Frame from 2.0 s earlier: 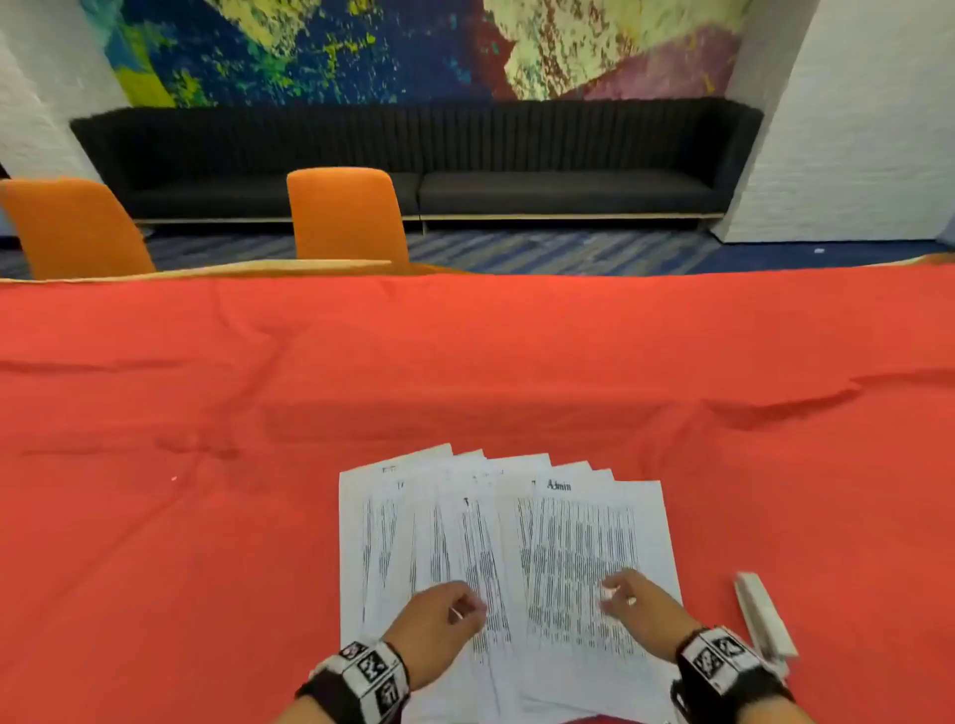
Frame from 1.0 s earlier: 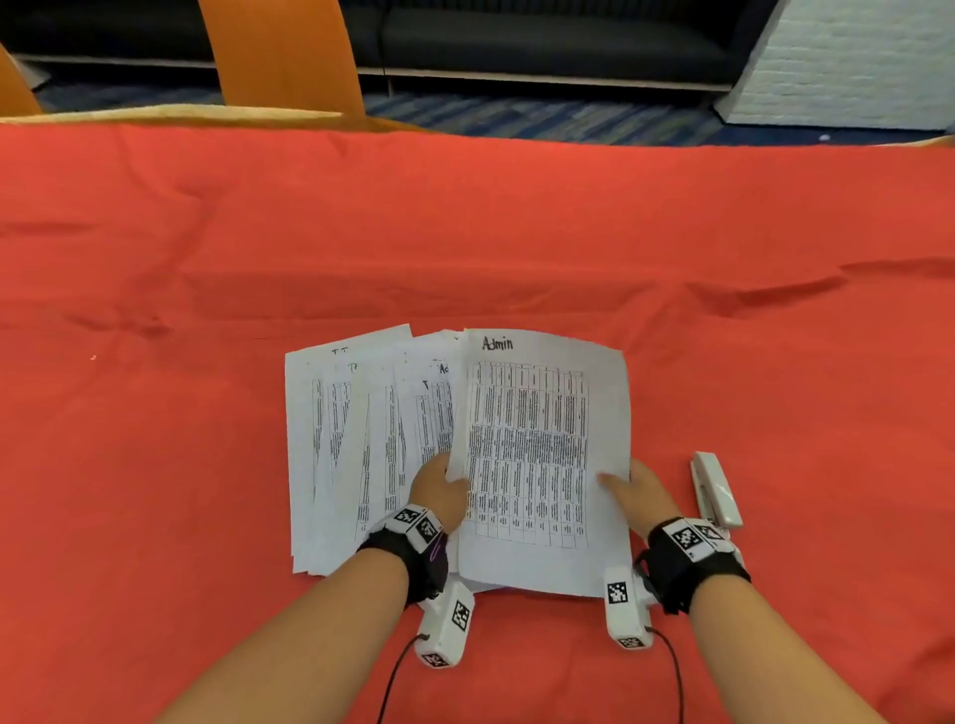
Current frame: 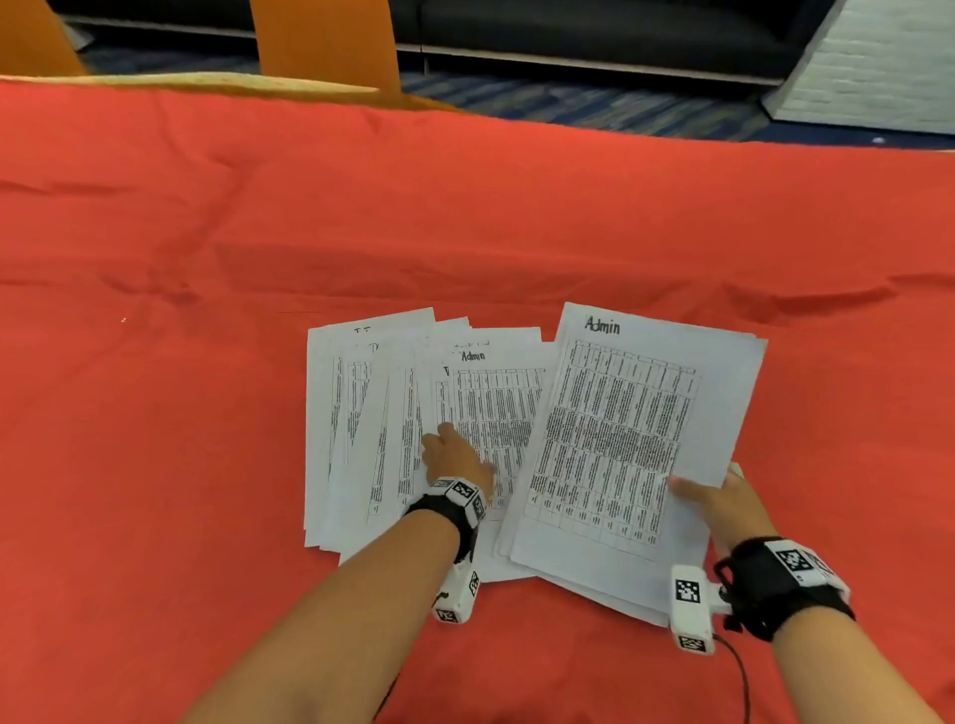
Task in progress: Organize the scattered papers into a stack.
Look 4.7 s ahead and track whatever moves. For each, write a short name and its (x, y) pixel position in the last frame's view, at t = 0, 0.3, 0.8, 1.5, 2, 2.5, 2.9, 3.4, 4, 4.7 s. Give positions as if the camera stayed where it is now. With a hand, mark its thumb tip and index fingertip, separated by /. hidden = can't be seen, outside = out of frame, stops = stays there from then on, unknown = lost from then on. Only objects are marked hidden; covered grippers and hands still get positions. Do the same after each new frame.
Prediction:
stack of printed papers: (627, 455) (628, 452) (597, 431) (528, 434) (573, 441) (607, 448) (567, 432) (560, 439) (614, 446) (571, 458)
printed sheets headed IT LOGS: hidden hidden hidden hidden hidden hidden hidden hidden (473, 445) (378, 331)
left hand: (494, 465)/(449, 432) (458, 456)/(445, 441) (450, 460)/(434, 421) (457, 399)/(447, 415) (464, 449)/(458, 430) (423, 454)/(419, 431) (436, 449)/(432, 422) (467, 461)/(470, 425) (445, 459)/(417, 428) (315, 382)/(320, 373)
right hand: (670, 481)/(680, 461) (667, 471)/(670, 451) (638, 450)/(639, 431) (582, 424)/(582, 408) (625, 457)/(629, 438) (652, 470)/(653, 449) (623, 449)/(622, 424) (599, 438)/(608, 425) (665, 465)/(669, 441) (625, 461)/(626, 438)

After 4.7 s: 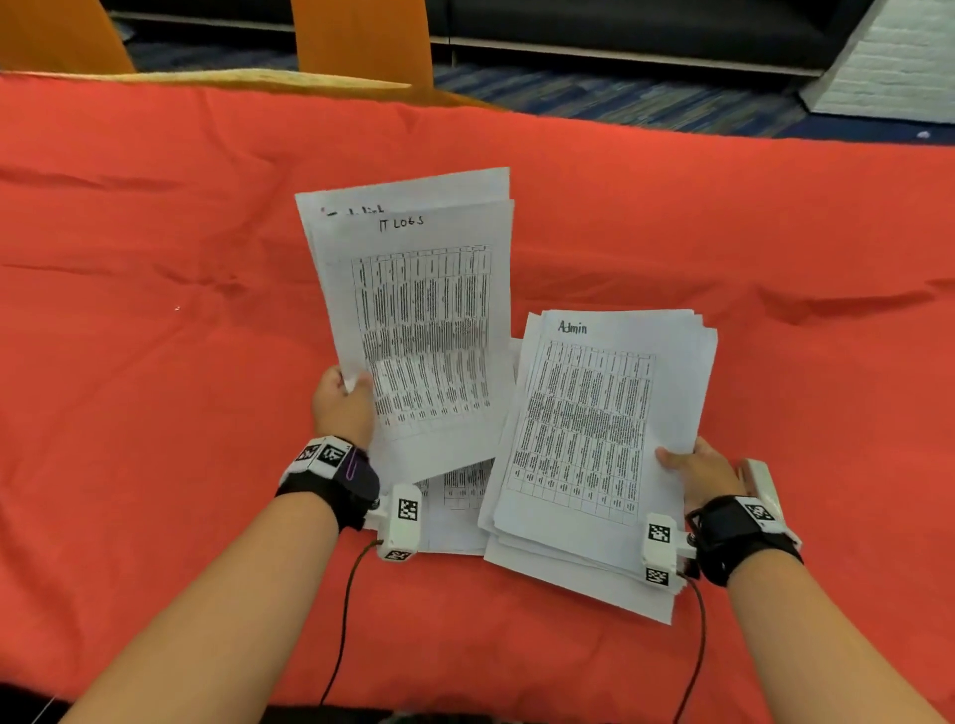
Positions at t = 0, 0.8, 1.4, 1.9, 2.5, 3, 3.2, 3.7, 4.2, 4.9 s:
stack of printed papers: (600, 451) (560, 452) (576, 448) (634, 464) (625, 454) (616, 459) (615, 452) (617, 438) (554, 449) (605, 452)
printed sheets headed IT LOGS: (421, 325) (539, 436) (567, 433) (621, 446) (613, 438) (607, 441) (602, 434) (612, 418) hidden hidden
printed sheets headed ADMIN in gold: hidden hidden hidden (487, 438) (492, 450) (482, 457) (474, 453) (453, 311) (542, 436) (596, 431)
printed sheets headed Task List: hidden hidden hidden hidden hidden hidden hidden hidden (438, 394) (460, 429)
left hand: (362, 372)/(366, 363) (477, 450)/(452, 427) (505, 449)/(496, 426) (464, 457)/(430, 409) (460, 466)/(449, 433) (436, 461)/(435, 430) (421, 445)/(407, 399) (379, 337)/(379, 317) (464, 437)/(455, 418) (418, 453)/(399, 415)
right hand: (653, 456)/(655, 433) (621, 454)/(616, 434) (636, 466)/(632, 433) (693, 487)/(698, 455) (676, 479)/(683, 448) (674, 484)/(677, 455) (673, 478)/(677, 449) (661, 466)/(667, 452) (620, 465)/(607, 442) (652, 475)/(656, 450)

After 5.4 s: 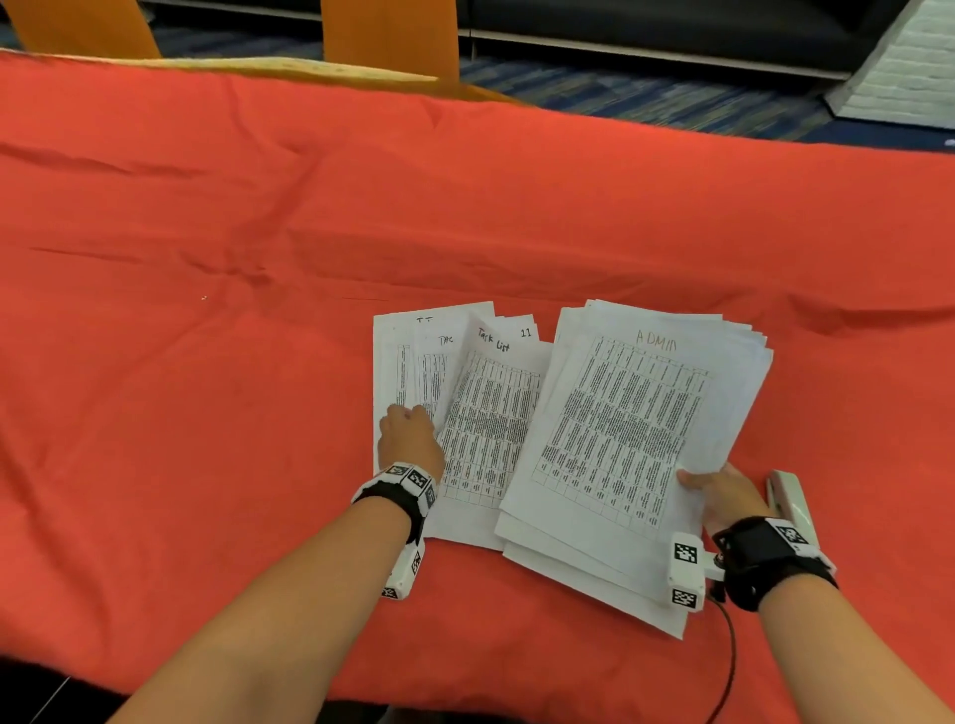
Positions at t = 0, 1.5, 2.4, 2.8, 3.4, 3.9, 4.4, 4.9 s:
stack of printed papers: (630, 451) (592, 430) (626, 452) (620, 451) (610, 428) (584, 433) (601, 447) (618, 423)
printed sheets headed ADMIN in gold: (624, 433) (586, 415) (623, 438) (614, 434) (607, 413) (578, 418) (598, 435) (615, 414)
printed sheets headed TASKLIST: hidden (448, 392) (482, 414) (469, 433) (471, 395) hidden hidden hidden
printed sheets headed I.T: (392, 382) (392, 382) (392, 382) (392, 382) (392, 382) (392, 382) (429, 413) (433, 409)
left hand: (418, 442)/(428, 427) (506, 425)/(512, 410) (434, 429)/(427, 425) (413, 454)/(413, 446) (441, 446)/(432, 424) (493, 446)/(502, 435) (402, 449)/(389, 433) (379, 437)/(388, 429)
right hand: (676, 478)/(680, 451) (639, 434)/(640, 408) (666, 448)/(676, 439) (668, 464)/(669, 442) (652, 448)/(650, 427) (635, 440)/(648, 401) (655, 456)/(654, 425) (663, 441)/(665, 412)

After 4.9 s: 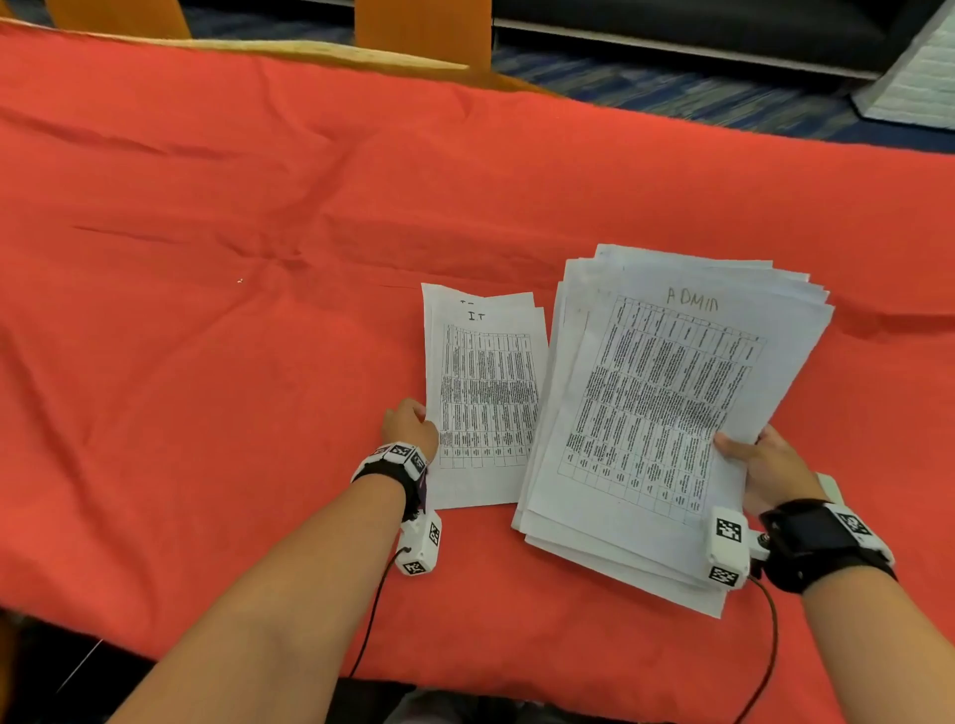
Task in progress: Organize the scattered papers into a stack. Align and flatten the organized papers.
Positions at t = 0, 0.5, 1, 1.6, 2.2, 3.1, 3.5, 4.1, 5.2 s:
stack of printed papers: (662, 418) (678, 389) (627, 383) (631, 287) (595, 380) (609, 354) (610, 388) (610, 374) (596, 401)
printed sheets headed ADMIN in gold: (660, 409) (678, 383) (628, 372) (636, 298) (588, 396) (604, 391) (609, 395) (609, 381) (596, 405)
printed sheets headed I.T: (483, 397) (489, 365) hidden hidden hidden hidden hidden hidden hidden
left hand: (418, 424)/(427, 416) (433, 403)/(443, 397) (525, 402)/(532, 391) (524, 333)/(528, 313) (509, 354)/(511, 333) (559, 383)/(526, 340) (557, 361)/(529, 320) (556, 363)/(544, 336) (478, 419)/(473, 392)
right hand: (709, 437)/(713, 408) (722, 428)/(724, 388) (681, 405)/(684, 368) (691, 358)/(700, 321) (655, 415)/(654, 404) (641, 401)/(655, 368) (659, 389)/(670, 354) (638, 400)/(651, 369) (701, 435)/(702, 413)

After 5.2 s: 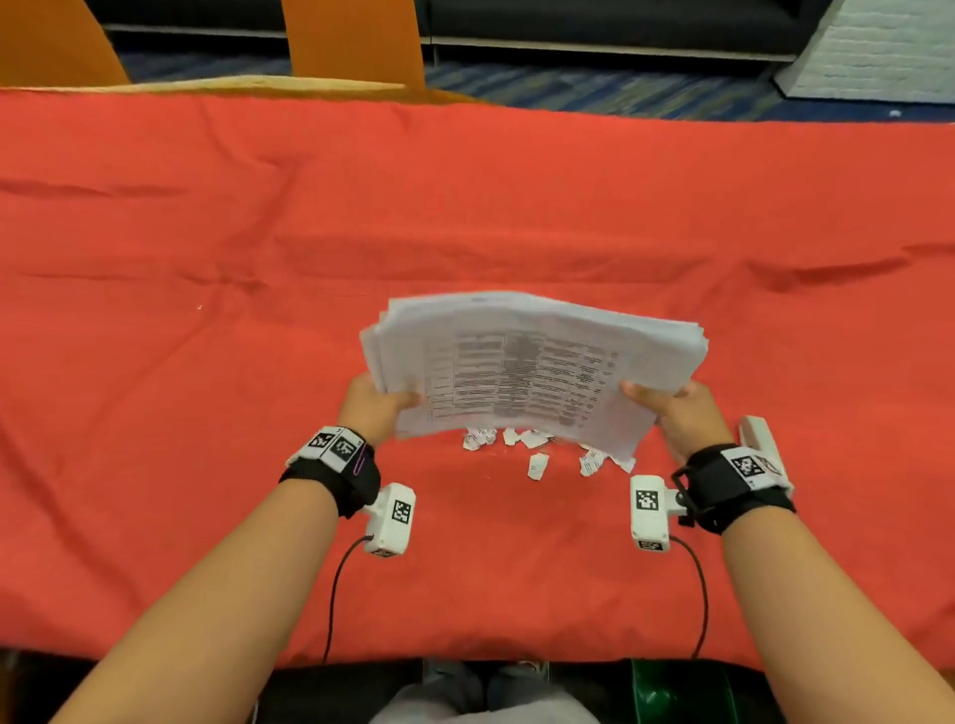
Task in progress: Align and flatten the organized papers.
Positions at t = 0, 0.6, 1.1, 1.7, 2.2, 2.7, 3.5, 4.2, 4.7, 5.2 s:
stack of printed papers: (530, 370) (523, 405) (523, 398) (521, 400) (518, 404) (520, 398) (526, 395) (525, 400) (548, 358) (575, 320)
printed sheets headed ADMIN in gold: (530, 373) (523, 405) (523, 398) (521, 400) (518, 404) (520, 398) (526, 395) (525, 400) (548, 361) (575, 323)
left hand: (428, 400)/(420, 377) (427, 408)/(418, 378) (441, 409)/(429, 377) (429, 401)/(420, 376) (430, 375)/(417, 379) (428, 366)/(418, 383) (445, 389)/(429, 377) (443, 406)/(429, 391) (473, 333)/(468, 315) (511, 289)/(498, 284)
right hand: (620, 386)/(625, 369) (609, 402)/(615, 381) (601, 410)/(596, 378) (598, 399)/(607, 377) (626, 361)/(616, 373) (627, 361)/(629, 379) (666, 335)/(626, 369) (600, 410)/(603, 388) (634, 337)/(692, 283) (610, 289)/(619, 291)

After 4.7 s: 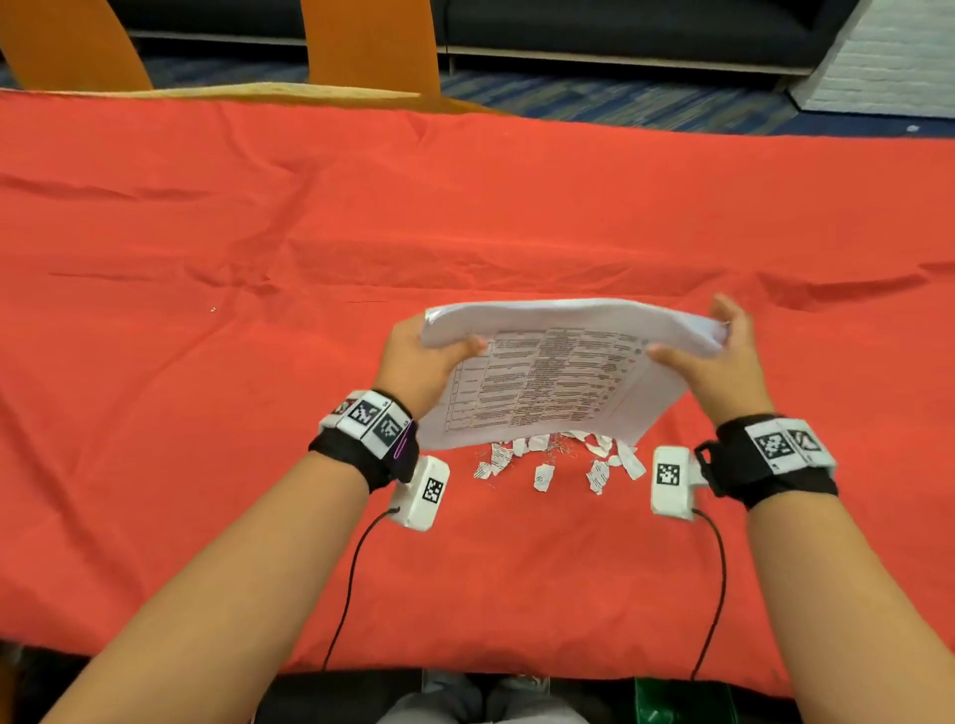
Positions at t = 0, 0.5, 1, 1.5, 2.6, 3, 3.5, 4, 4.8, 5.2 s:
stack of printed papers: (558, 370) (587, 333) (562, 372) (553, 385) (553, 360) (546, 378) (549, 382) (545, 389) (538, 332) (521, 297)
printed sheets headed ADMIN in gold: (558, 373) (587, 337) (562, 375) (553, 389) (553, 363) (546, 381) (549, 385) (545, 392) (538, 335) (521, 297)
left hand: (484, 343)/(479, 326) (523, 302)/(510, 296) (485, 306)/(487, 300) (477, 328)/(478, 317) (464, 300)/(469, 302) (472, 338)/(472, 336) (482, 352)/(477, 342) (476, 355)/(480, 331) (449, 283)/(443, 260) (420, 294)/(408, 270)
right hand: (646, 351)/(706, 298) (623, 304)/(631, 305) (616, 361)/(617, 342) (592, 379)/(601, 352) (602, 350)/(608, 332) (582, 378)/(590, 358) (575, 383)/(585, 370) (571, 395)/(583, 369) (607, 362)/(612, 342) (628, 393)/(618, 369)

